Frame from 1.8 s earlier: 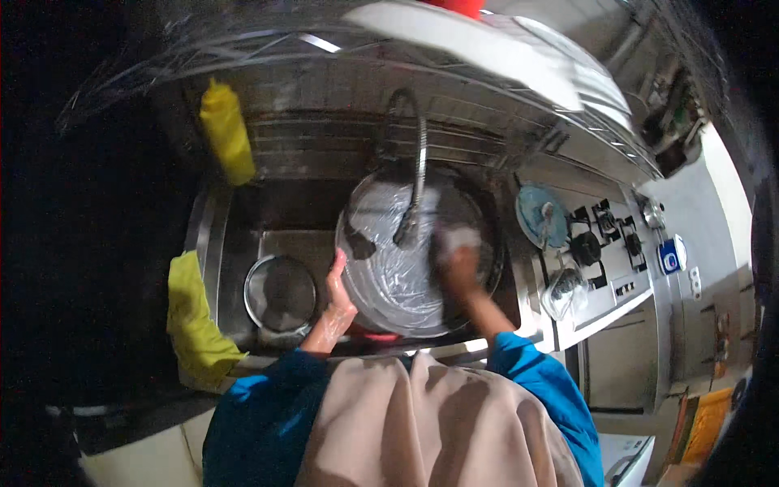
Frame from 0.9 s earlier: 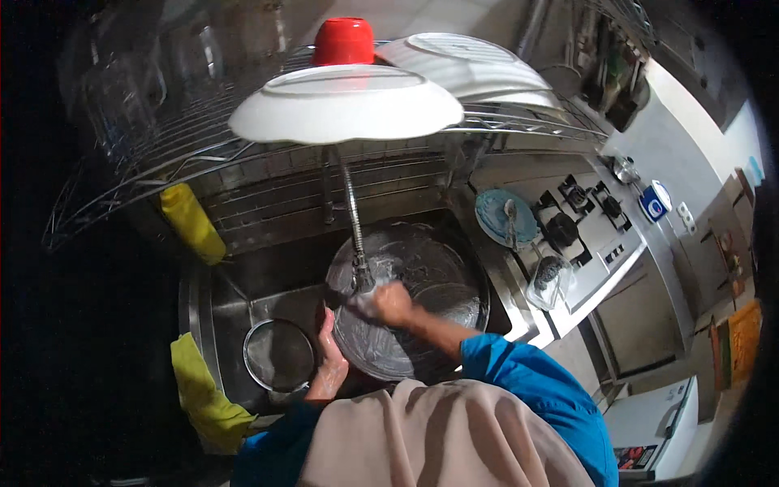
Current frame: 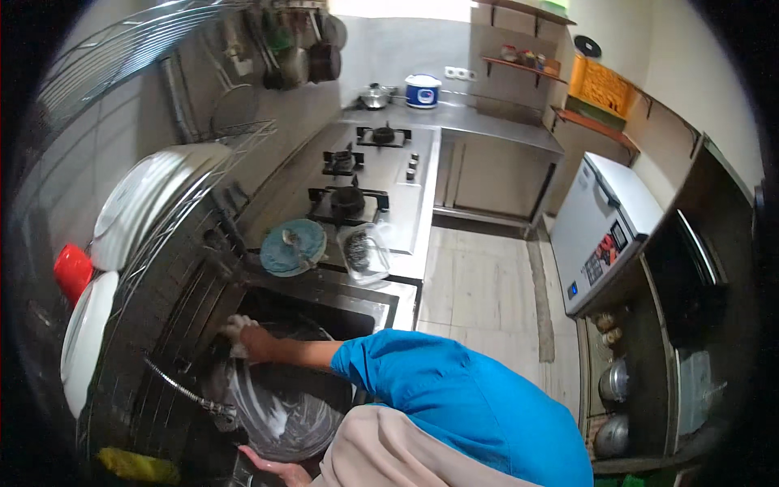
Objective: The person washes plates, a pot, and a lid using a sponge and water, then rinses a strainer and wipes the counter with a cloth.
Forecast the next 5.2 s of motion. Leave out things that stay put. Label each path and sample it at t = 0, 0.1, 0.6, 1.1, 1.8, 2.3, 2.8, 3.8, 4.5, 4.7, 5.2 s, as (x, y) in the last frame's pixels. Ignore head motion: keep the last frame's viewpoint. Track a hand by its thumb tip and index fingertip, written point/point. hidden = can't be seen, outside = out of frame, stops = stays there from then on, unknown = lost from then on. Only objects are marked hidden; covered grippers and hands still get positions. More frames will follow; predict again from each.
large round tray: (287, 390) (279, 391) (279, 393) (284, 381) (292, 384) (284, 388) (291, 377) (274, 391) (259, 392) (275, 388) (250, 401)
soapy yellow sponge: (235, 332) (245, 346) (242, 350) (263, 431) (264, 354) (251, 408) (240, 373) (290, 422) (270, 348) (232, 344) (296, 389)
left hand: (251, 454)/(246, 439) (249, 459)/(236, 447) (240, 455)/(240, 442) (261, 440)/(246, 434) (271, 433)/(251, 433) (248, 448)/(255, 431) (288, 445)/(286, 439) (255, 451)/(257, 438) (240, 448)/(242, 430) (244, 444)/(250, 426) (237, 452)/(237, 432)
right hand: (237, 351)/(233, 340) (252, 366)/(244, 359) (250, 369)/(234, 346) (278, 439)/(280, 432) (263, 381)/(249, 368) (258, 415)/(250, 414) (248, 389)/(237, 383) (293, 428)/(289, 422) (271, 364)/(265, 362) (232, 360)/(226, 356) (302, 390)/(293, 393)

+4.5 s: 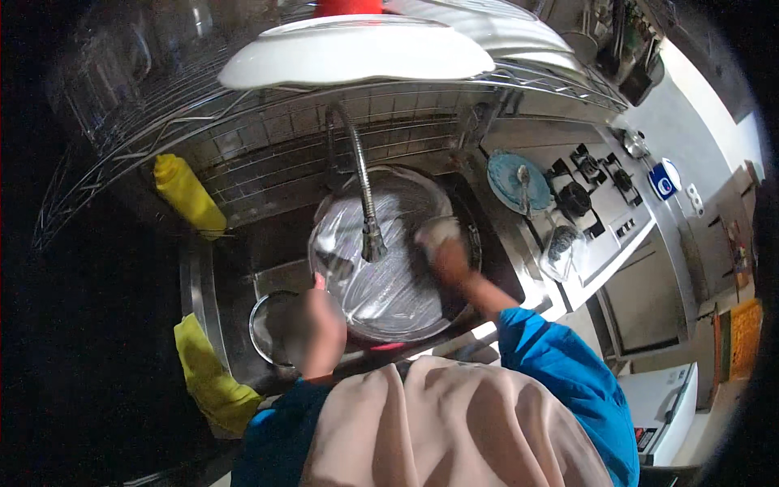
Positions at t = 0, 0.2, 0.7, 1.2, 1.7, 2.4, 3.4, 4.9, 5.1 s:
large round tray: (392, 253) (408, 264) (379, 253) (386, 244) (395, 256) (411, 265) (432, 264) (414, 251) (407, 243)
soapy yellow sponge: (438, 233) (413, 197) (418, 282) (406, 255) (433, 223) (368, 294) (476, 194) (387, 176) (356, 252)
left hand: (317, 275)/(335, 263) (325, 276)/(345, 267) (312, 276)/(331, 262) (319, 273)/(339, 258) (328, 277)/(345, 265) (329, 281)/(352, 267) (348, 265)/(371, 265) (367, 291)/(368, 293) (364, 289)/(366, 295)
right hand: (425, 244)/(421, 237) (398, 207)/(395, 198) (422, 287)/(413, 282) (402, 269)/(407, 264) (417, 246)/(420, 238) (385, 297)/(388, 290) (468, 198)/(459, 185) (359, 194)/(360, 189) (351, 244)/(347, 231)

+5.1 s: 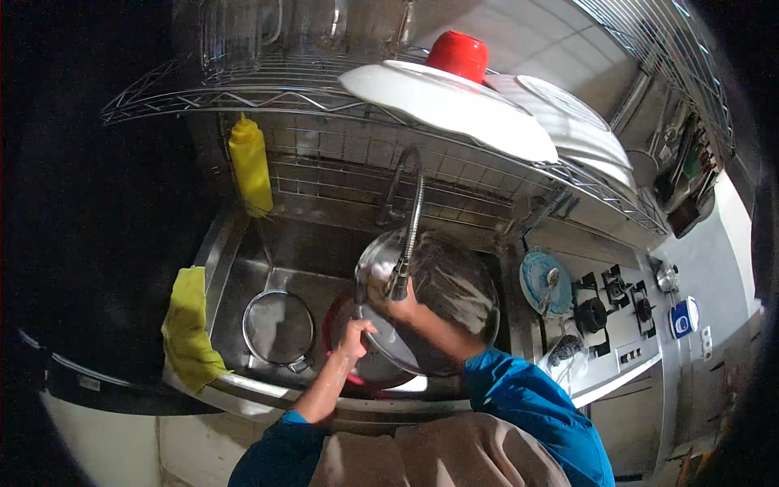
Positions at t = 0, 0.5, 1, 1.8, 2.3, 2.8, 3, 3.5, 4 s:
large round tray: (428, 301) (433, 296) (429, 297) (414, 286) (418, 291) (421, 299) (426, 296) (428, 306) (418, 316)
soapy yellow sponge: (381, 287) (402, 257) (410, 273) (423, 297) (438, 316) (500, 321) (586, 351) (571, 366) (571, 366)
left hand: (371, 325)/(371, 331) (376, 322)/(376, 328) (389, 321)/(390, 324) (349, 292)/(369, 287) (346, 295)/(362, 288) (343, 294)/(360, 288) (343, 293)/(361, 288) (353, 299)/(371, 294) (356, 310)/(370, 306)
right hand: (379, 280)/(381, 267) (393, 271)/(388, 255) (446, 260)/(447, 258) (422, 299)/(419, 292) (434, 318)/(431, 310) (487, 344)/(493, 326) (572, 349)/(583, 342) (514, 280)/(523, 267) (402, 205)/(403, 194)

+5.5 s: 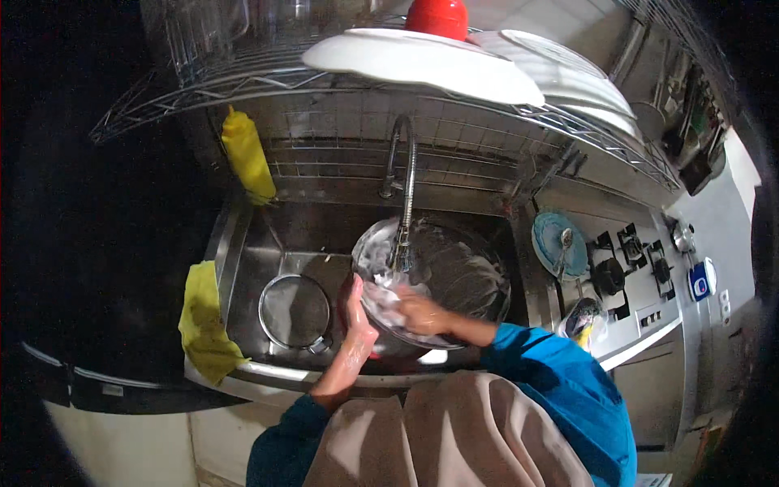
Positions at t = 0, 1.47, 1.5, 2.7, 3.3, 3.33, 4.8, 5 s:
large round tray: (432, 282) (515, 261) (517, 261) (398, 283) (423, 303) (416, 302) (430, 272) (424, 281)
left hand: (357, 279)/(370, 273) (412, 248)/(419, 257) (416, 244)/(424, 257) (307, 295)/(333, 283) (331, 297)/(352, 290) (325, 296)/(350, 289) (395, 330)/(408, 298) (397, 267)/(391, 238)
right hand: (399, 317)/(391, 304) (567, 261)/(569, 240) (569, 263)/(572, 241) (358, 312)/(357, 283) (341, 281)/(343, 262) (342, 282)/(339, 263) (492, 288)/(477, 282) (499, 292)/(477, 284)

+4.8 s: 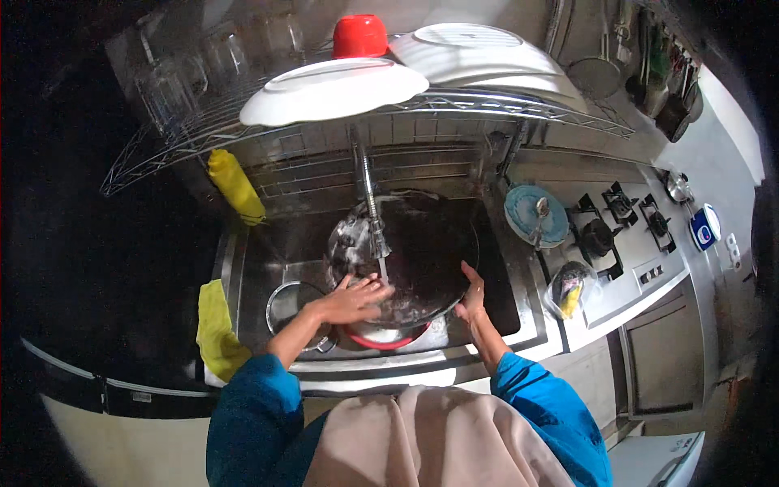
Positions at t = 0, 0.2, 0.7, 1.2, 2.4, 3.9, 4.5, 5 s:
large round tray: (402, 259) (396, 269) (414, 278) (381, 299) (359, 282) (297, 273) (394, 281) (405, 258)
left hand: (376, 316)/(386, 286) (375, 260)/(367, 236) (403, 305)/(409, 277) (306, 296)/(321, 291) (291, 304)/(306, 294) (260, 288)/(262, 273) (373, 286)/(365, 260) (411, 328)/(422, 304)
right hand: (463, 265)/(449, 262) (468, 267)/(448, 263) (489, 269)/(467, 267) (446, 263)/(443, 258) (368, 315)/(359, 289) (356, 237)/(338, 265) (454, 268)/(451, 259) (469, 273)/(468, 253)

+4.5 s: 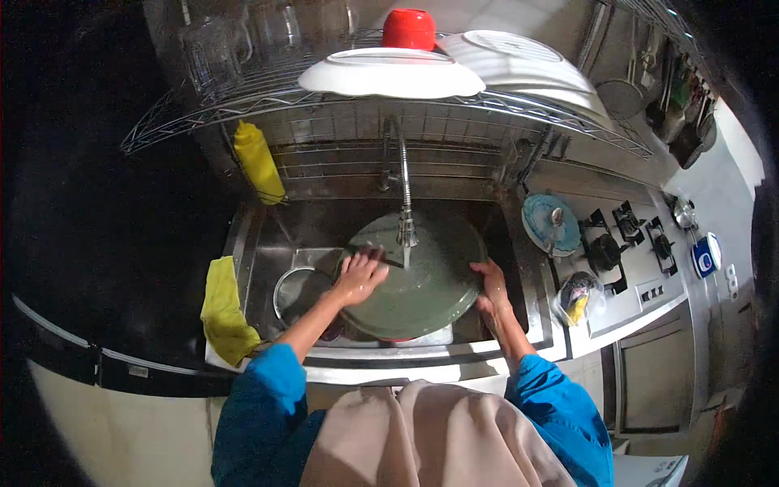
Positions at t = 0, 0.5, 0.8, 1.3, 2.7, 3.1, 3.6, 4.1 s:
large round tray: (411, 274) (425, 252) (414, 254) (482, 251) hidden hidden outside outside
left hand: (391, 276)/(384, 250) (426, 321)/(440, 297) (349, 243)/(345, 224) (385, 185)/(394, 185) (306, 310)/(299, 297) (308, 332)/(296, 318) (307, 331)/(298, 318) (299, 328)/(293, 318)
right hand: (472, 266)/(469, 257) (486, 272)/(485, 253) (479, 275)/(479, 257) (531, 259)/(535, 233) unknown

